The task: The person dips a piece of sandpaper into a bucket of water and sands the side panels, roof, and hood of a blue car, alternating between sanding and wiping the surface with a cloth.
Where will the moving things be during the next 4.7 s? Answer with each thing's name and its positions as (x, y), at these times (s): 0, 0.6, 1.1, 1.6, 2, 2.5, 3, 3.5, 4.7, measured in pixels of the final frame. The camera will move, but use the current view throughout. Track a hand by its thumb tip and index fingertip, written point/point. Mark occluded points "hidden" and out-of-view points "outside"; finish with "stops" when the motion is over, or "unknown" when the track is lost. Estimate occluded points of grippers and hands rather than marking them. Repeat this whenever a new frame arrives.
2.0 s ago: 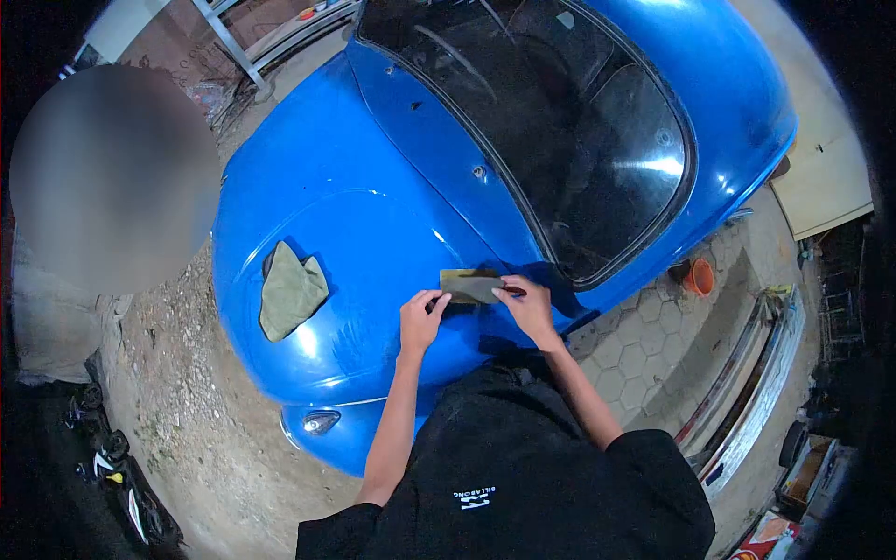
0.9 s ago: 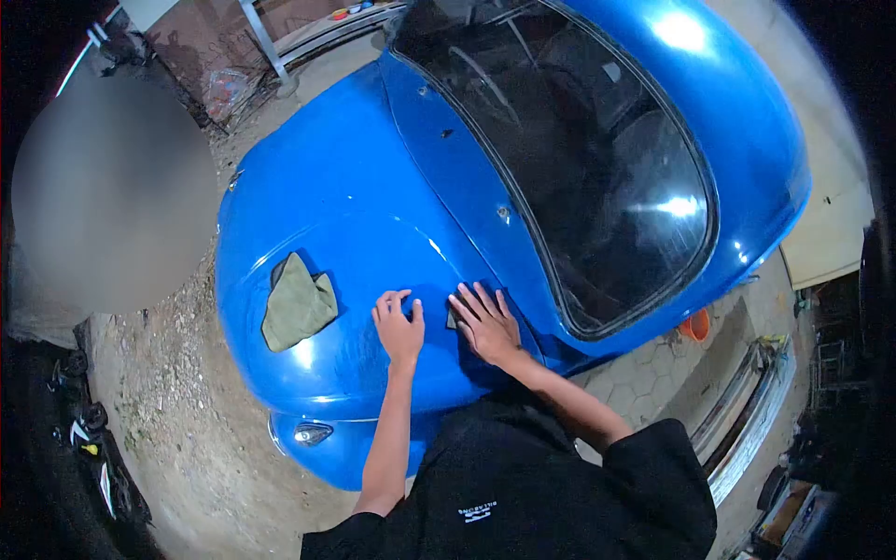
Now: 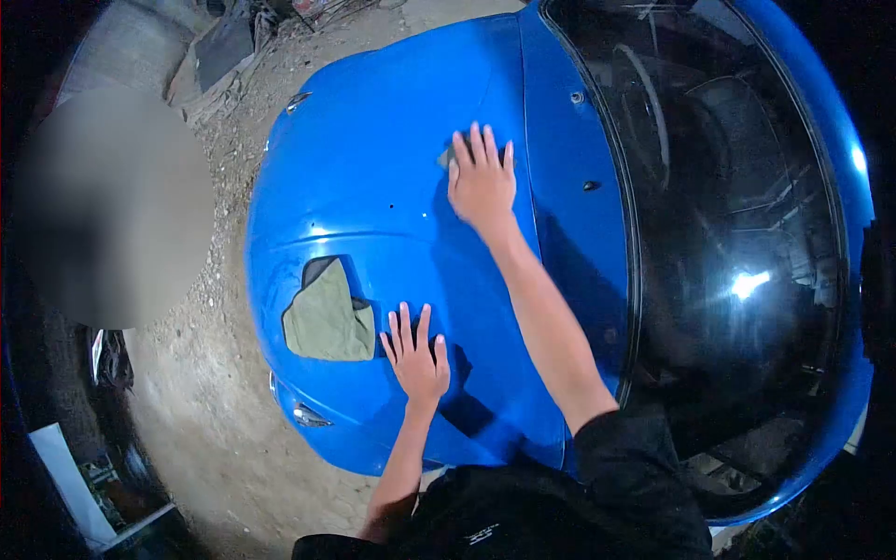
folded sandpaper piece: (454, 157) (482, 233) (552, 415) (562, 380) (570, 346) (626, 383) (588, 404) hidden (561, 397)
right hand: (457, 164)/(463, 136) (484, 243)/(486, 206) (544, 431)/(563, 407) (519, 351)/(556, 317) (527, 363)/(557, 331) (592, 350)/(638, 338) (540, 405)/(574, 375) (540, 332)/(585, 305) (534, 406)/(569, 380)

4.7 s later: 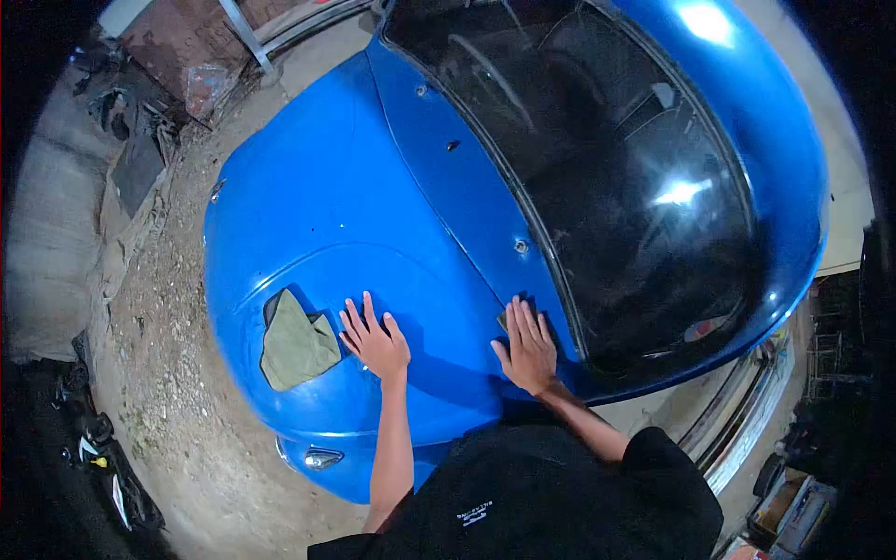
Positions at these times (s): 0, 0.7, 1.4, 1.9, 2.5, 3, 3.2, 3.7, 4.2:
folded sandpaper piece: (510, 319) (522, 342) (395, 216) (436, 351) (377, 340) (370, 371) (334, 279) (338, 329) (323, 278)
left hand: (385, 316)/(365, 294) (393, 365)/(373, 345) (391, 365)/(372, 344) (367, 382)/(350, 362) (290, 364)/(269, 351) stops
right hand: (491, 338)/(508, 300) (487, 371)/(493, 330) (377, 253)/(383, 213) (407, 381)/(414, 348) (356, 368)/(346, 339) (358, 412)/(343, 379) (316, 325)/(308, 290) (354, 420)/(338, 391) (311, 289)/(312, 259)

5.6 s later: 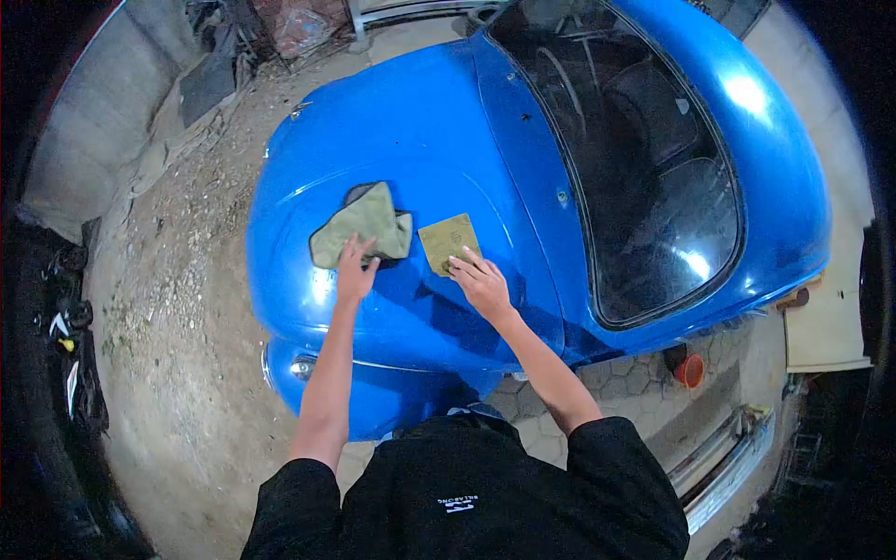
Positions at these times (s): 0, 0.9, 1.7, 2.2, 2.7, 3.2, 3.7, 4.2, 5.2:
folded sandpaper piece: (449, 242) (471, 416) (481, 470) (529, 455) (514, 296) (439, 227) (385, 270) (473, 199) (427, 195)
left hand: (372, 261)/(365, 238) (458, 407)/(460, 396) (464, 477)/(461, 465) (524, 452)/(520, 442) (440, 378)/(425, 368) (403, 318)/(380, 308) (399, 323)/(379, 310) (398, 324)/(378, 312) (403, 252)/(383, 240)
right hand: (457, 279)/(452, 267) (492, 416)/(495, 392) (498, 479)/(500, 465) (545, 455)/(532, 441) (502, 321)/(494, 296) (431, 264)/(421, 236) (390, 297)/(373, 276) (457, 224)/(454, 199) (420, 218)/(413, 193)

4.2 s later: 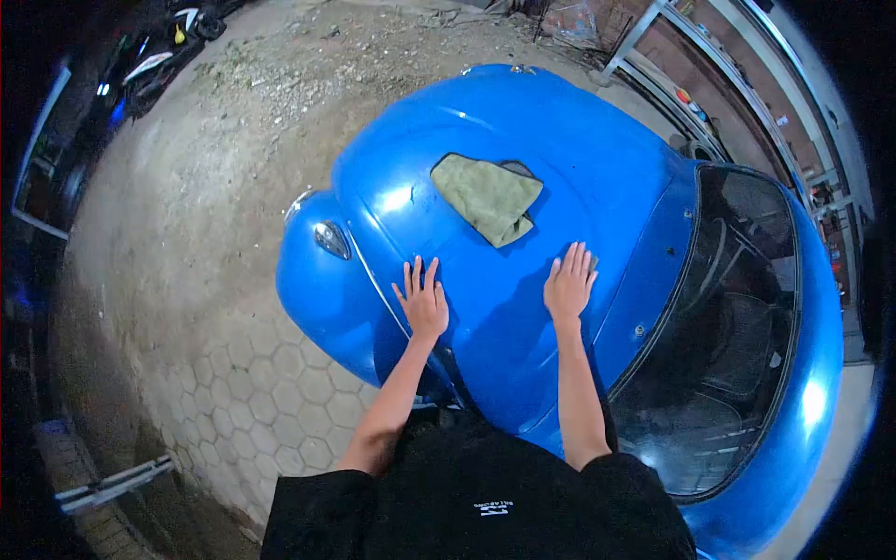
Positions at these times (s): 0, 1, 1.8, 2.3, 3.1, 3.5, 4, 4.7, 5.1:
folded sandpaper piece: (585, 263) (559, 223) (608, 312) (628, 290) (572, 359) (604, 361) (617, 339) (600, 330) (645, 260)
left hand: (437, 284)/(434, 260) (500, 240)/(496, 217) (503, 249)/(498, 219) (487, 284)/(486, 257) (480, 284)/(481, 260) (481, 284)/(483, 259) (481, 284)/(484, 260) (479, 282)/(482, 260) (561, 268)/(569, 248)
right hand: (556, 266)/(573, 248) (537, 233)/(552, 212) (578, 309)/(599, 293) (601, 283)/(620, 271) (543, 355)/(570, 341) (573, 350)/(602, 343) (586, 332)/(613, 324) (567, 327)/(594, 313) (617, 252)/(638, 245)

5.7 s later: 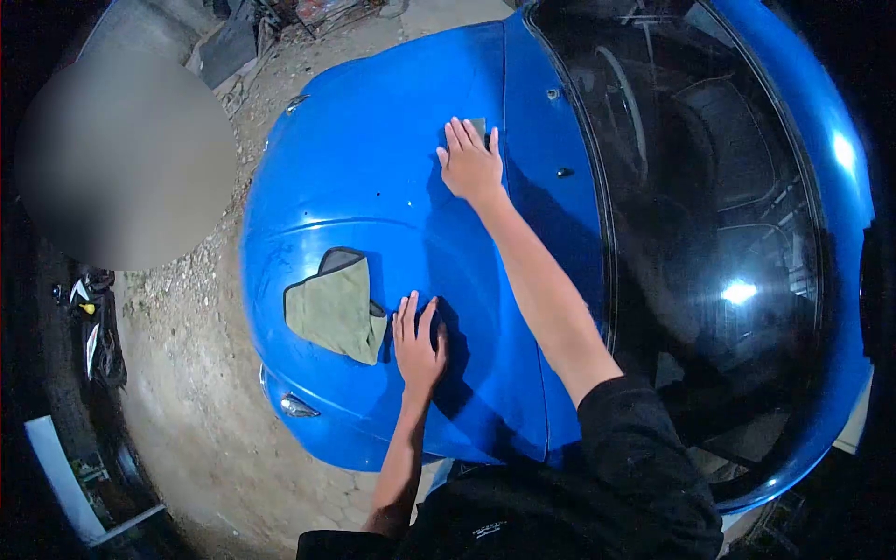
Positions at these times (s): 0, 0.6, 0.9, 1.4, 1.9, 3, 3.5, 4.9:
folded sandpaper piece: (473, 132) (507, 165) (529, 373) (536, 372) (524, 431) (367, 424) (391, 421) (276, 358)
left hand: (438, 325)/(431, 300) (434, 323)/(416, 301) (434, 326)/(415, 305) (440, 394)/(427, 369) (415, 436)/(399, 416) (363, 481)/(366, 478) (313, 416)/(297, 418) (316, 418)/(300, 418)
right hand: (441, 158)/(451, 131) (472, 196)/(484, 164) (495, 391)/(506, 360) (497, 392)/(512, 366) (503, 446)/(500, 427) (372, 446)/(355, 428) (390, 438)/(372, 416) (288, 380)/(273, 363)

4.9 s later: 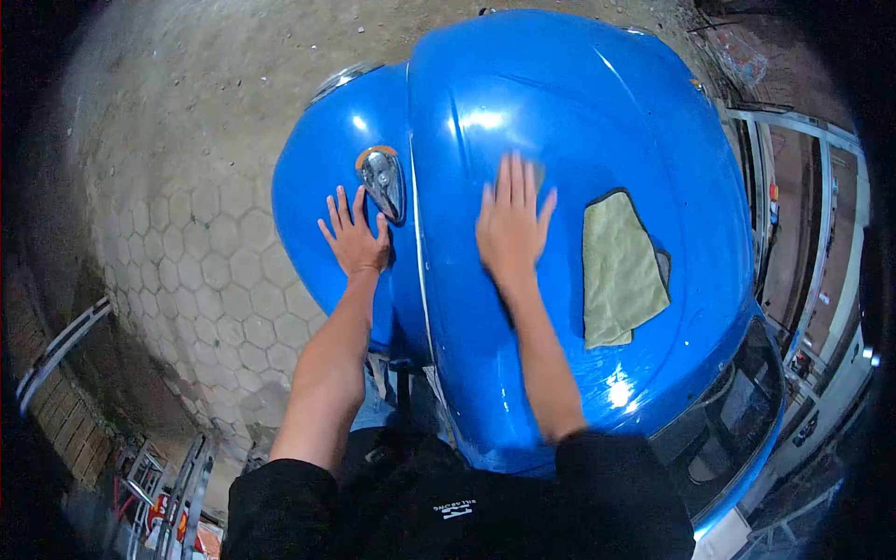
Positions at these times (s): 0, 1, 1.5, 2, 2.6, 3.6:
folded sandpaper piece: (525, 176) (476, 270) (446, 240) (479, 130) (541, 152) (520, 69)
right hand: (489, 201)/(508, 167) (449, 285)/(454, 245) (428, 263)/(429, 227) (452, 157)/(464, 127) (508, 168)/(524, 137) (485, 90)/(497, 66)

